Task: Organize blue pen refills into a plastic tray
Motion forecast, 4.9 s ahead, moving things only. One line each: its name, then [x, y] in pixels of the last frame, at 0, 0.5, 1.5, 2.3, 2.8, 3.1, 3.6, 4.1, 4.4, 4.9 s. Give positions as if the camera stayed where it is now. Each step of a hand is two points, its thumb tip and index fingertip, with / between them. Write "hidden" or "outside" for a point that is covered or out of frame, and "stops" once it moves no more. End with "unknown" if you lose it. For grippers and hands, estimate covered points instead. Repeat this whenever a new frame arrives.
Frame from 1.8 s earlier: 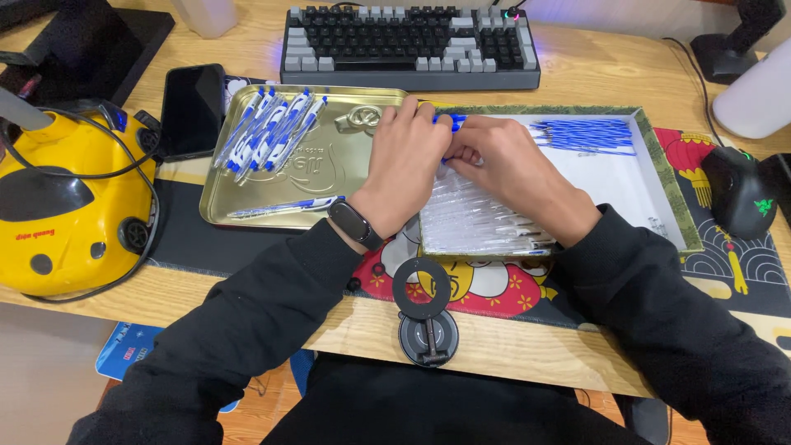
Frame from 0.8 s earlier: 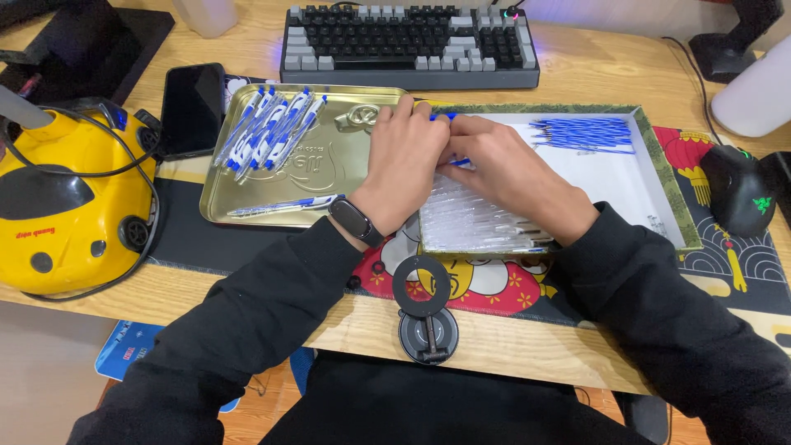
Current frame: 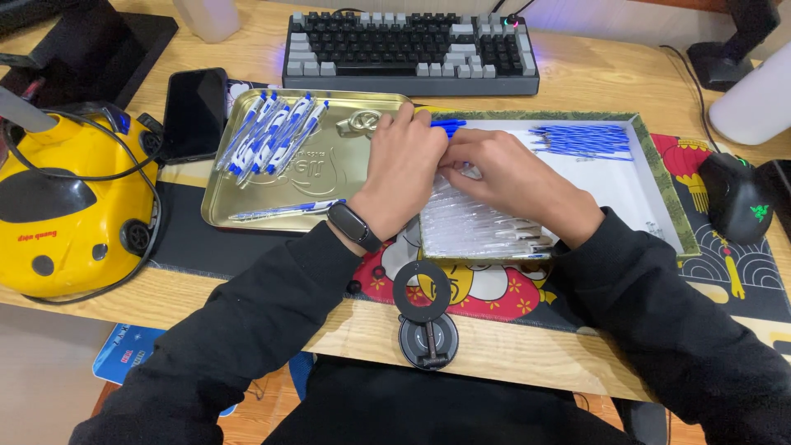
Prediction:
clear pen with blue and white clip: hidden hidden hidden [317, 125] [449, 107] [441, 125] [437, 128] stops
short blue pen plunger tube: hidden hidden hidden [356, 111] [497, 95] [492, 117] [480, 128] stops
short blue plastic tube: hidden [425, 143] [432, 165] stops
left hand: [427, 157]/[428, 157] [448, 125]/[433, 138] [314, 159]/[291, 123] [298, 140]/[300, 138] [417, 122]/[423, 111] [419, 137]/[424, 128] stops
right hand: [443, 174]/[445, 175] [448, 170]/[446, 174] [491, 169]/[480, 181] [495, 166]/[482, 176] [470, 175]/[466, 171] [459, 178]/[458, 173] [453, 180]/[451, 175] [456, 183]/[450, 178] [456, 181]/[449, 172] [447, 191]/[434, 191]

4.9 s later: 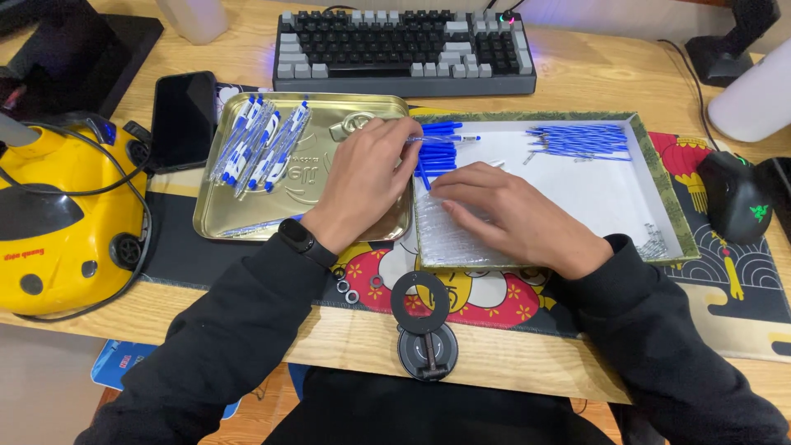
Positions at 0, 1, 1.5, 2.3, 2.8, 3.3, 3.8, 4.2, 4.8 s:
clear pen with blue and white clip: [433, 138] [432, 142] [430, 143] [417, 143] [415, 143] [414, 143] [416, 144] [417, 144] [423, 143]
right hand: [444, 204]/[430, 202] [437, 223]/[415, 195] [430, 205]/[411, 201] [422, 183]/[414, 167] [421, 180]/[413, 169] [422, 184]/[417, 160] [422, 178]/[413, 165] [419, 179]/[418, 170] [453, 175]/[441, 166]

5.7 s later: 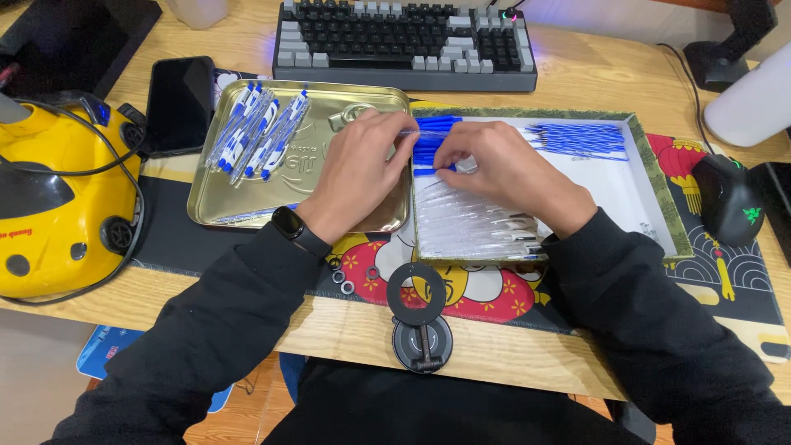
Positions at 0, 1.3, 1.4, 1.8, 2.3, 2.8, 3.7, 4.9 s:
clear pen with blue and white clip: [423, 133] [418, 133] [418, 133] [417, 134] [416, 134] [430, 135] [456, 137] [460, 142]
left hand: [413, 138]/[415, 135] [408, 135]/[413, 134] [408, 136]/[413, 135] [408, 137]/[413, 135] [408, 137]/[413, 136] [407, 135]/[414, 132] [428, 140]/[440, 125] [455, 158]/[459, 136]
right hand: [441, 177]/[438, 171] [434, 171]/[432, 163] [434, 172]/[435, 164] [433, 166]/[429, 163] [434, 169]/[429, 158] [435, 168]/[433, 161] [501, 147]/[494, 129] [494, 138]/[478, 126]

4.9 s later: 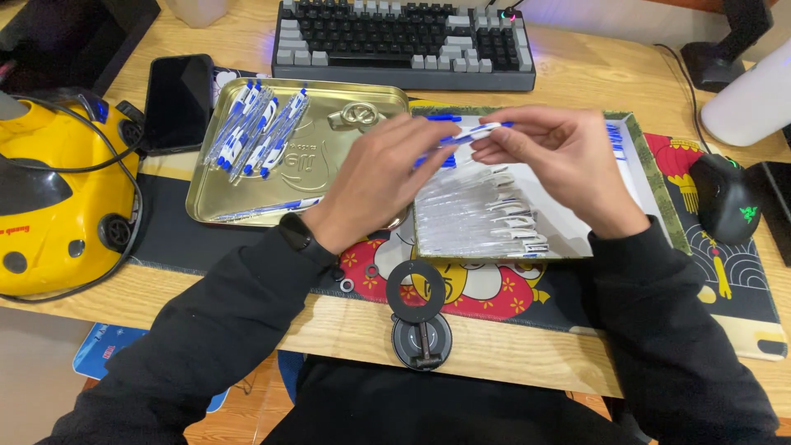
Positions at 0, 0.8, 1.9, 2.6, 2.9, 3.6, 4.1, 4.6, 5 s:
clear pen with blue and white clip: [460, 138] [450, 149] [454, 138] [464, 143] [475, 149] hidden hidden hidden hidden
short blue pen plunger tube: [507, 125] [487, 131] [473, 124] [481, 139] [489, 147] [555, 133] [569, 168] [511, 145] [442, 119]
left hand: [456, 154]/[460, 132] [450, 157]/[463, 143] [438, 163]/[454, 138] [459, 151]/[476, 132] [464, 158]/[484, 136] [442, 160]/[464, 143] [440, 162]/[463, 147] [452, 170]/[465, 151] [446, 177]/[462, 163]
right hand: [494, 134]/[478, 123] [461, 164]/[453, 188] [444, 170]/[465, 201] [501, 122]/[516, 174] [485, 126]/[505, 181] [565, 137]/[561, 137] [586, 174]/[589, 175] [529, 149]/[530, 147] [436, 125]/[437, 120]

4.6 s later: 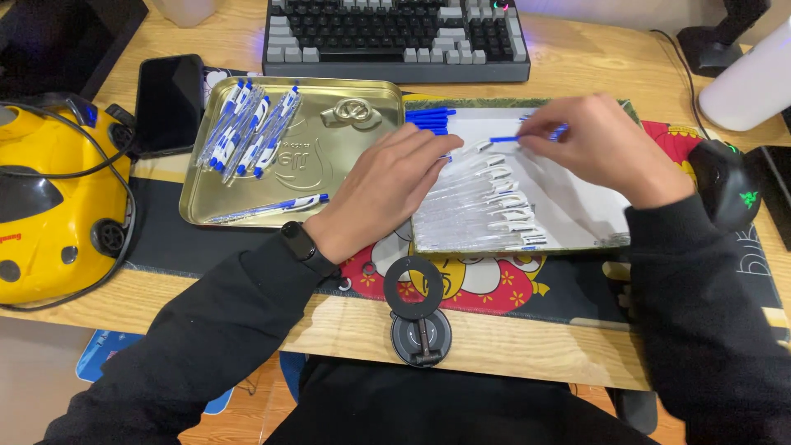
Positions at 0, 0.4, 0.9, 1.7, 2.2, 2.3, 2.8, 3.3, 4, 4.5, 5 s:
short blue pen plunger tube: [506, 138] [434, 114] [427, 118] hidden hidden hidden hidden hidden hidden hidden hidden
left hand: [445, 165]/[458, 146] [439, 172]/[456, 158] [438, 175]/[455, 159] [435, 149]/[457, 129] [431, 146]/[455, 127] [431, 147]/[455, 128] [431, 148]/[454, 128] [432, 149]/[454, 130] [433, 151]/[455, 132] stops
right hand: [523, 142]/[524, 140] [428, 120]/[429, 115] [421, 127]/[424, 115] [464, 145]/[468, 148] [484, 148]/[481, 142] [486, 149]/[484, 142] [476, 167]/[470, 152] [456, 171]/[447, 178] [442, 191]/[440, 185] [441, 185]/[436, 181] [440, 183]/[435, 186]

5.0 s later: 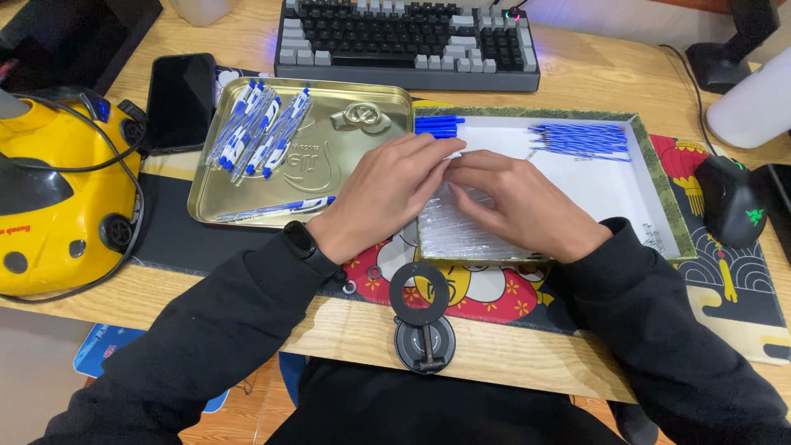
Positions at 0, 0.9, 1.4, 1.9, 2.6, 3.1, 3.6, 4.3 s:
thin blue ink refill: hidden hidden hidden hidden hidden [483, 146] [568, 161] [582, 173]
left hand: [444, 166]/[468, 146] [442, 164]/[467, 146] [445, 163]/[467, 144] [444, 162]/[467, 143] [449, 148]/[456, 163] [437, 149]/[480, 140] [422, 164]/[479, 151] [424, 165]/[477, 150]
right hand: [451, 192]/[445, 194] [450, 192]/[443, 190] [443, 195]/[446, 192] [441, 195]/[445, 192] [462, 180]/[451, 163] [516, 150]/[498, 145] [620, 160]/[608, 162] [610, 186]/[621, 183]

